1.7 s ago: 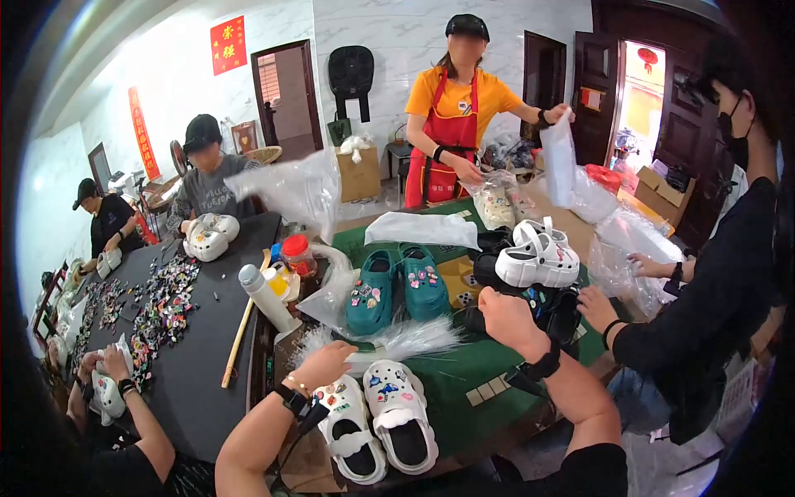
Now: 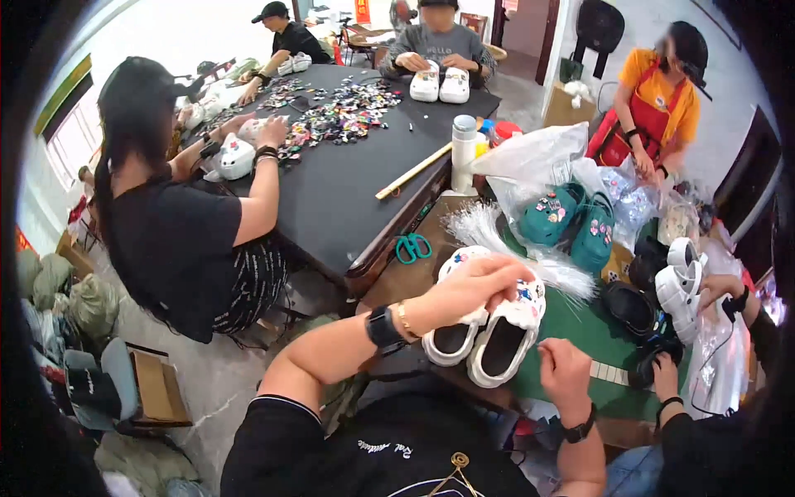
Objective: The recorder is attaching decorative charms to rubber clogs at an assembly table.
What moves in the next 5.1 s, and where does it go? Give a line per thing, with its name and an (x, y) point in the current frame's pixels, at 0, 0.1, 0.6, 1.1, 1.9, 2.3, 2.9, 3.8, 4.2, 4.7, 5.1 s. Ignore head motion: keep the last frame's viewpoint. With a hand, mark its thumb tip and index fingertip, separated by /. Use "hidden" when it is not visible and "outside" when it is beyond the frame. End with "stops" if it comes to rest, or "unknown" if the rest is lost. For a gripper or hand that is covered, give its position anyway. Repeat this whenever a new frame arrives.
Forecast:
thin clear plastic tie: (537, 342) (533, 349) hidden hidden (477, 368) (466, 389) (495, 387) (472, 374) (465, 364) (484, 345) (483, 348)
left hand: (521, 272)/(531, 281) (473, 265)/(489, 277) (227, 221)/(146, 174) (314, 305)/(312, 299) (450, 373)/(463, 355) (393, 346)/(402, 338) (445, 371)/(457, 358) (447, 353)/(454, 341) (440, 351)/(449, 334) (413, 322)/(416, 322) (414, 299)/(420, 308)
right hand: (546, 347)/(549, 344) (541, 357)/(543, 355) (615, 321)/(611, 316) (584, 329)/(580, 327) (501, 382)/(499, 375) (500, 373)/(497, 362) (509, 355)/(505, 338) (491, 382)/(501, 359) (495, 363)/(502, 343) (540, 356)/(542, 340) (543, 339)/(539, 331)

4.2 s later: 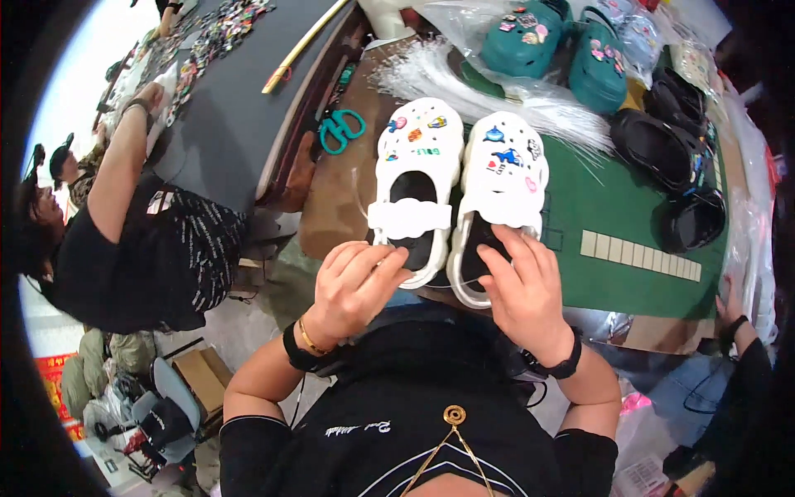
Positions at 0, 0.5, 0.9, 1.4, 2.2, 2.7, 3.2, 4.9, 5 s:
white clog with colorful charms: (415, 186) (415, 186) (415, 186) (415, 186) (418, 165) (415, 175) (419, 185) stops
thin clear plastic tie: (441, 288) (465, 254) (469, 248) (450, 326) (489, 264) (468, 199) (474, 173) (430, 161) (430, 161)
left hand: (403, 276)/(404, 254) (358, 242)/(362, 239) (357, 202)/(372, 210) (402, 282)/(407, 269) (453, 237)/(457, 175) (441, 271)/(436, 230) (459, 181)/(458, 171) (406, 153)/(414, 160) (406, 153)/(415, 161)
right hand: (486, 278)/(488, 250) (552, 259)/(552, 237) (554, 226)/(548, 211) (558, 214)/(552, 200) (465, 176)/(469, 166) (500, 145)/(501, 147) (487, 175)/(486, 173) (451, 172)/(451, 165) (451, 172)/(452, 165)

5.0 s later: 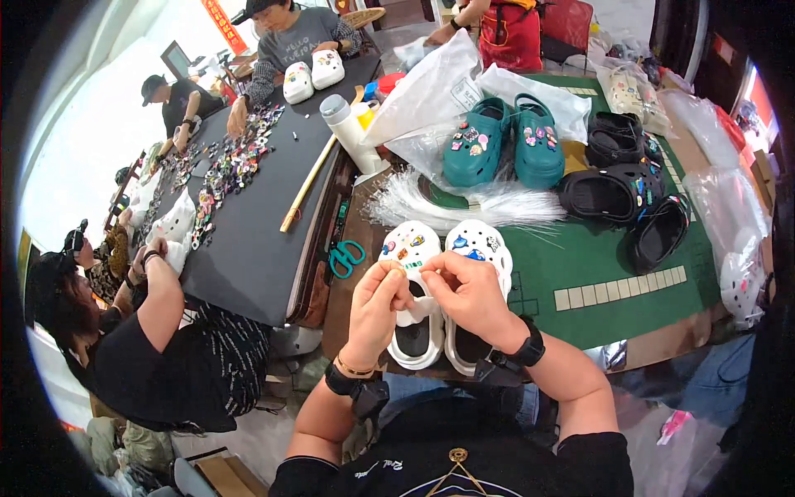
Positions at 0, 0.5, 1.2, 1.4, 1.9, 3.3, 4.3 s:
white clog with colorful charms: (412, 293) (412, 293) (412, 293) (412, 293) (412, 293) (412, 293) (481, 292)
white clog with blue shark charms: (477, 288) (477, 288) (477, 288) (477, 288) (477, 288) (478, 287) (552, 267)
left hand: (396, 270)/(403, 274) (397, 271)/(405, 276) (405, 276)/(408, 279) (410, 278)/(413, 281) (404, 275)/(401, 266) (360, 309)/(356, 284) (375, 323)/(378, 303)
right hand: (429, 277)/(429, 272) (427, 279)/(427, 276) (428, 279)/(430, 279) (427, 280)/(428, 280) (430, 269)/(432, 269) (451, 355)/(467, 333) (509, 316)/(519, 306)

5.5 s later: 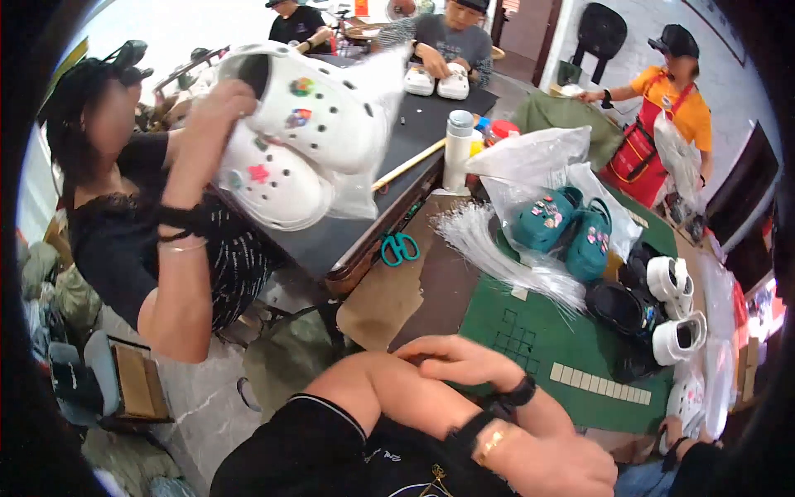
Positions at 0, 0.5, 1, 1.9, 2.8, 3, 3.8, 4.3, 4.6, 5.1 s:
white clog with pink star charm: (273, 184) (273, 184) (273, 184) (273, 184) (340, 221) (339, 222) (465, 332) (484, 354) (481, 351) (500, 344)
white clog with a few small charms: (313, 109) (313, 109) (313, 109) (313, 109) (383, 186) (383, 188) (501, 269) (461, 309) (447, 313) (456, 315)
clear plastic bag: (360, 174) (360, 174) (360, 174) (360, 174) (343, 257) (339, 265) (710, 300) (700, 313) stops
left hand: outside outside outside (518, 302)/(491, 286) (319, 180)/(337, 159) (324, 177)/(340, 173) (438, 279)/(437, 272) (437, 347)/(441, 323) (414, 334)/(414, 300) (411, 386)/(415, 367)
right hand: (418, 366)/(408, 352) (384, 413)/(362, 401) (350, 411)/(352, 412) (470, 294)/(481, 264) (398, 241)/(408, 234) (389, 233)/(386, 235) (709, 331)/(703, 332) (541, 376)/(550, 358) (487, 380)/(524, 338) (486, 414)/(493, 396)

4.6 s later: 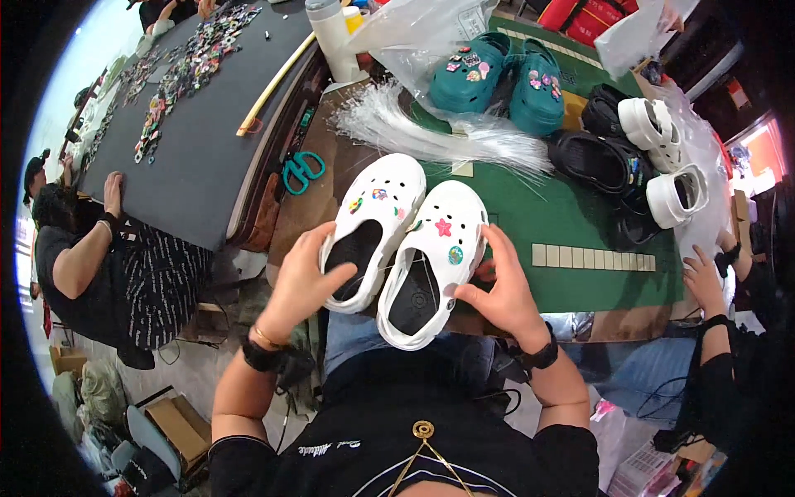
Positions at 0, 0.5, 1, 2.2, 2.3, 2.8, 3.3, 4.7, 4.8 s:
white clog with pink star charm: (432, 262) (454, 245) stops
thin clear plastic tie: hidden hidden hidden hidden hidden (458, 135) (468, 131) (591, 199) (577, 201)
left hand: (347, 267)/(333, 226) (364, 333)/(359, 309) (372, 284)/(367, 253) (357, 279)/(353, 248) (359, 281)/(353, 248) (382, 279)/(363, 221) (352, 273)/(346, 213) (386, 159)/(395, 123) (384, 219)/(396, 180)
right hand: (454, 292)/(486, 227) (466, 337)/(466, 315) (461, 277)/(470, 240) (483, 148)/(483, 142) (470, 145)/(469, 138) (467, 138)/(467, 139) (484, 121)/(484, 121) (608, 232)/(609, 225) (547, 262)/(543, 254)

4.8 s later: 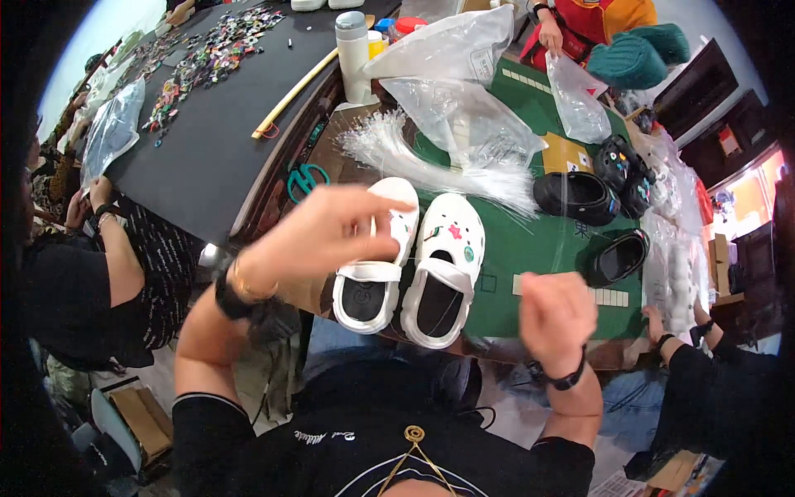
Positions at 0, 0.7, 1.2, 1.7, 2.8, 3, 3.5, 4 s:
thin clear plastic tie: (559, 236) (398, 369) (386, 397) (381, 403) (372, 405) (381, 396) (397, 338) (388, 322)
left hand: (390, 237)/(405, 203) (361, 375)/(361, 357) (354, 391)/(354, 380) (345, 403)/(346, 400) (331, 369)/(350, 361) (342, 360)/(356, 352) (352, 307)/(365, 297) (319, 254)/(322, 254)
right hand: (529, 287)/(527, 279) (431, 377)/(430, 370) (426, 399)/(418, 391) (425, 402)/(417, 394) (417, 408)/(407, 399) (421, 402)/(413, 392) (433, 342)/(431, 334) (422, 343)/(423, 334)

